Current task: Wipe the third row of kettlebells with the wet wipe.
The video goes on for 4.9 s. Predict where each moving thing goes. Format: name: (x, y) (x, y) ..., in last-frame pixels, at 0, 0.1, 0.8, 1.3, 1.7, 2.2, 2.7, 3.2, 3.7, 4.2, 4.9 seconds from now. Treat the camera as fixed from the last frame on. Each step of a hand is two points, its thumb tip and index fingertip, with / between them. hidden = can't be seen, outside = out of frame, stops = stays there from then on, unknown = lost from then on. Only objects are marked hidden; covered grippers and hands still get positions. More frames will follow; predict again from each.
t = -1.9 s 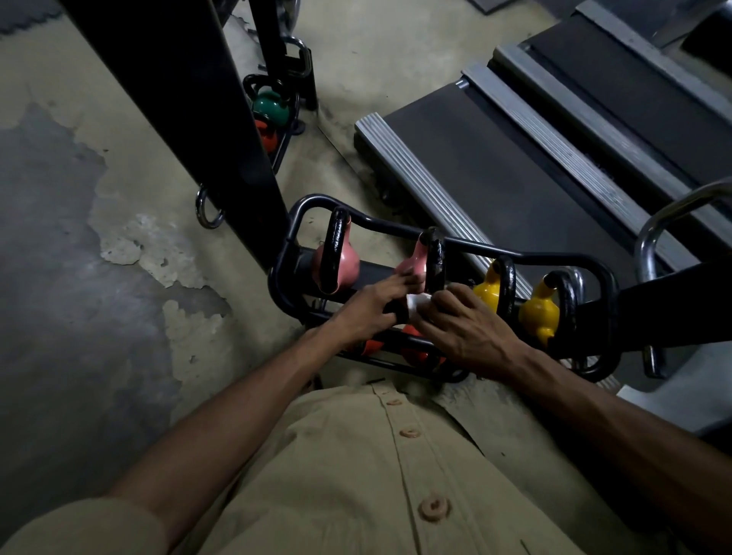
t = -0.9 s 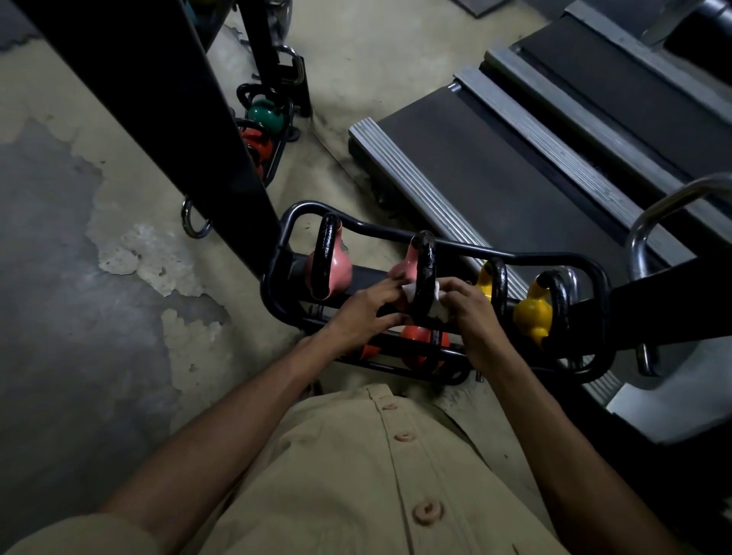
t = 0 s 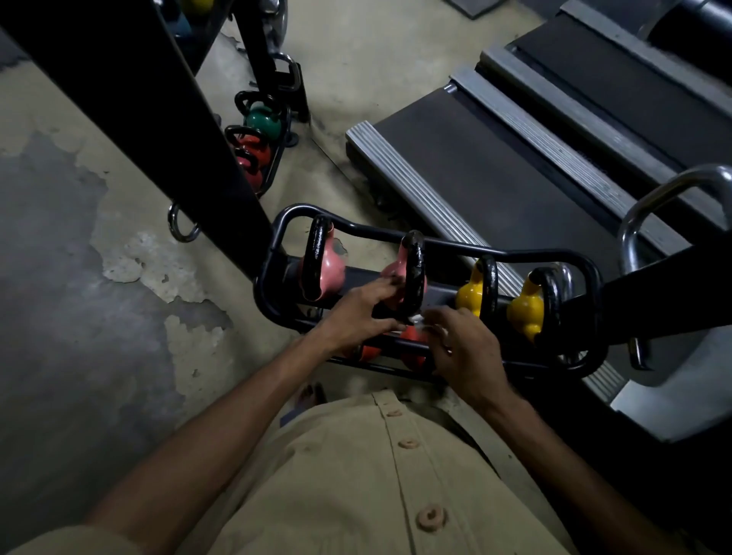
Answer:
white wet wipe: (419, 320) (436, 309) (483, 254) (490, 259) (495, 263) (490, 249) (487, 250) (485, 250) (485, 274) (489, 272) (495, 269)
left hand: (400, 325)/(403, 283) (404, 309)/(401, 267) (477, 330)/(496, 283) (483, 338)/(497, 283) (478, 332)/(499, 279) (490, 328)/(477, 287) (493, 324)/(483, 310) (491, 328)/(483, 309) stops
right hand: (425, 332)/(425, 319) (447, 316)/(450, 309) (485, 250)/(490, 255) (477, 268)/(482, 264) (500, 263)/(497, 274) (494, 253)/(492, 257) (476, 270)/(478, 264) (491, 250)/(501, 267) (494, 281)/(486, 275) (480, 247)/(486, 260) (498, 266)/(495, 269)

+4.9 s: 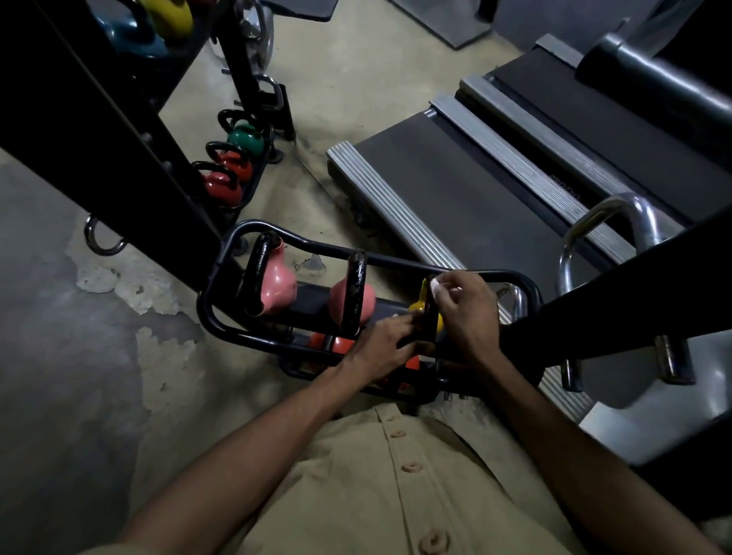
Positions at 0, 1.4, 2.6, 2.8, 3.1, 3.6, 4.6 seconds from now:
white wet wipe: (436, 287) (434, 293) (438, 320) (431, 303) (426, 303) (435, 323) (434, 352)
left hand: (429, 343)/(427, 331) (425, 354)/(420, 334) (405, 347)/(420, 327) (406, 349)/(418, 334) (407, 348)/(423, 328) (405, 347)/(422, 331) (412, 347)/(425, 328)
right hand: (438, 285)/(437, 287) (439, 293)/(427, 292) (434, 324)/(439, 319) (439, 297)/(433, 298) (418, 320)/(421, 316) (440, 322)/(435, 322) (430, 359)/(434, 346)

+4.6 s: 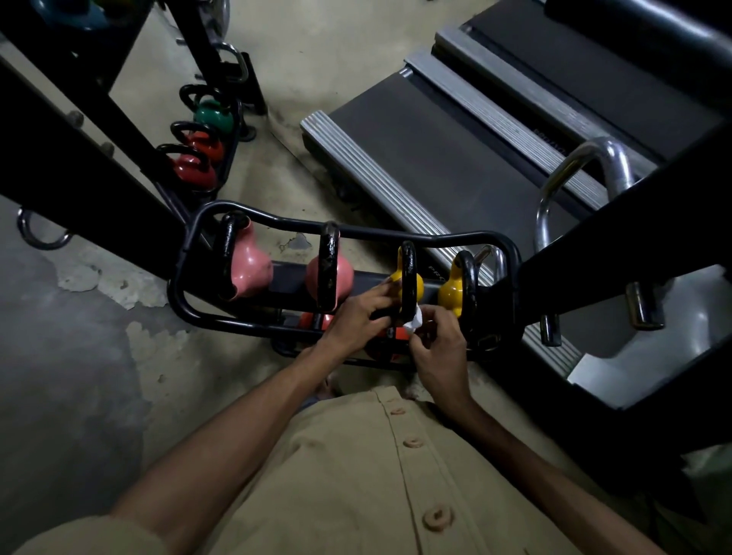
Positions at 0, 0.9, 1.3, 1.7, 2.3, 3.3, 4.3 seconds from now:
white wet wipe: (414, 320) (421, 297) (407, 303) (404, 319) (425, 296) (397, 239) (421, 261)
left hand: (393, 317)/(405, 297) (390, 319)/(401, 294) (384, 319)/(401, 295) (382, 318)/(397, 297) (394, 323)/(403, 296) (409, 317)/(403, 296) (414, 270)/(418, 234)
right hand: (411, 328)/(414, 315) (420, 311)/(419, 307) (401, 328)/(393, 312) (414, 341)/(398, 334) (426, 290)/(421, 305) (401, 235)/(400, 243) (424, 263)/(418, 258)

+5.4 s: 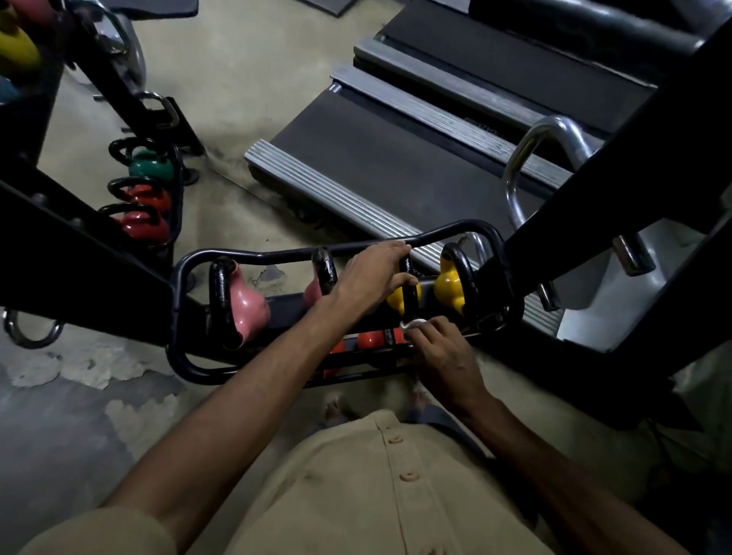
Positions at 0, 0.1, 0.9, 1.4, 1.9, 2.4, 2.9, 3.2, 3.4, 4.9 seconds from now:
white wet wipe: (413, 327) (424, 323) (439, 253) (448, 245) (457, 238) (465, 250) (434, 247) (440, 261) (457, 243) (467, 257)
left hand: (415, 279)/(407, 243) (416, 277)/(410, 239) (469, 311)/(462, 259) (481, 313)/(462, 273) (467, 318)/(460, 261) (478, 315)/(466, 256) (475, 313)/(452, 268) (473, 311)/(454, 275) (474, 313)/(448, 265) (469, 310)/(460, 298)
right hand: (410, 347)/(408, 336) (431, 342)/(420, 330) (447, 240)/(446, 247) (446, 241)/(450, 240) (466, 236)/(456, 244) (470, 256)/(462, 250) (437, 250)/(446, 256) (447, 259)/(455, 262) (464, 253)/(465, 255) (473, 262)/(461, 264)

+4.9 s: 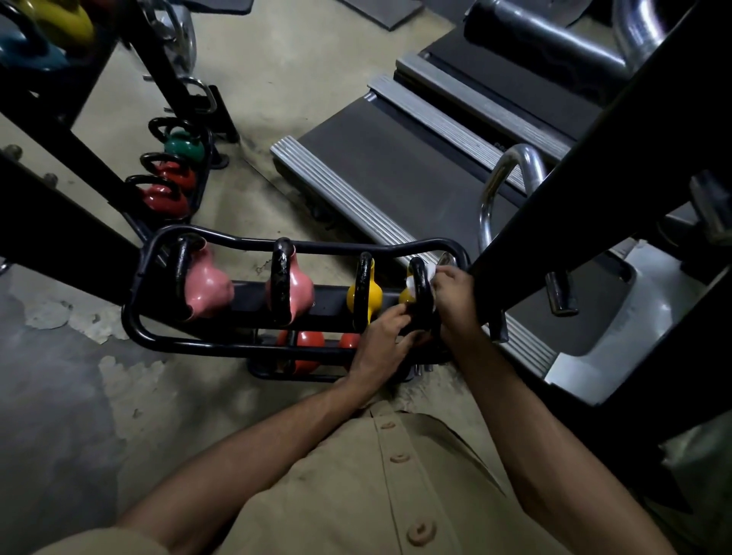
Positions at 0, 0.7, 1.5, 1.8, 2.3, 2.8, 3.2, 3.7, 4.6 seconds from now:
white wet wipe: (428, 275) (428, 289) (421, 304) (438, 290) (427, 307) (418, 295) (422, 318) (435, 296) (410, 319)
left hand: (421, 328)/(417, 315) (414, 330)/(412, 316) (412, 331)/(415, 309) (397, 290)/(424, 261) (420, 284)/(425, 268) (420, 280)/(425, 267) (430, 290)/(428, 266) stops
right hand: (433, 280)/(422, 280) (427, 290)/(425, 291) (425, 320)/(425, 314) (437, 297)/(433, 290) (431, 319)/(431, 314) (419, 313)/(418, 300) (428, 334)/(428, 325) (434, 301)/(421, 306) (422, 336)/(419, 322)

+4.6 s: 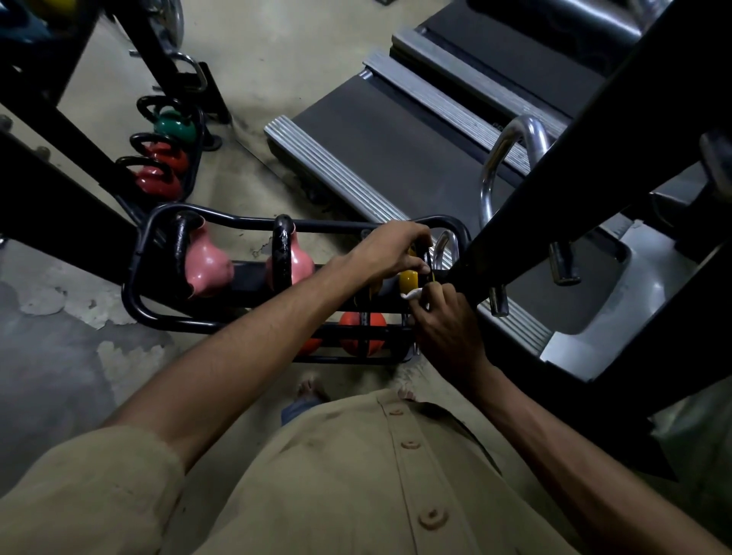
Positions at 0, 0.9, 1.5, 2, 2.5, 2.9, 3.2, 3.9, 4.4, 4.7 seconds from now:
white wet wipe: (412, 295) (437, 277) (438, 283) (423, 308) (441, 256) (436, 277) (441, 278) (428, 293) (418, 303) (418, 325)
right hand: (424, 312)/(420, 298) (440, 283)/(436, 276) (437, 285)/(434, 296) (423, 304)/(435, 308) (452, 275)/(454, 272) (441, 286)/(428, 288) (444, 280)/(440, 286) (413, 298)/(409, 306) (426, 321)/(419, 322) (438, 329)/(436, 328)

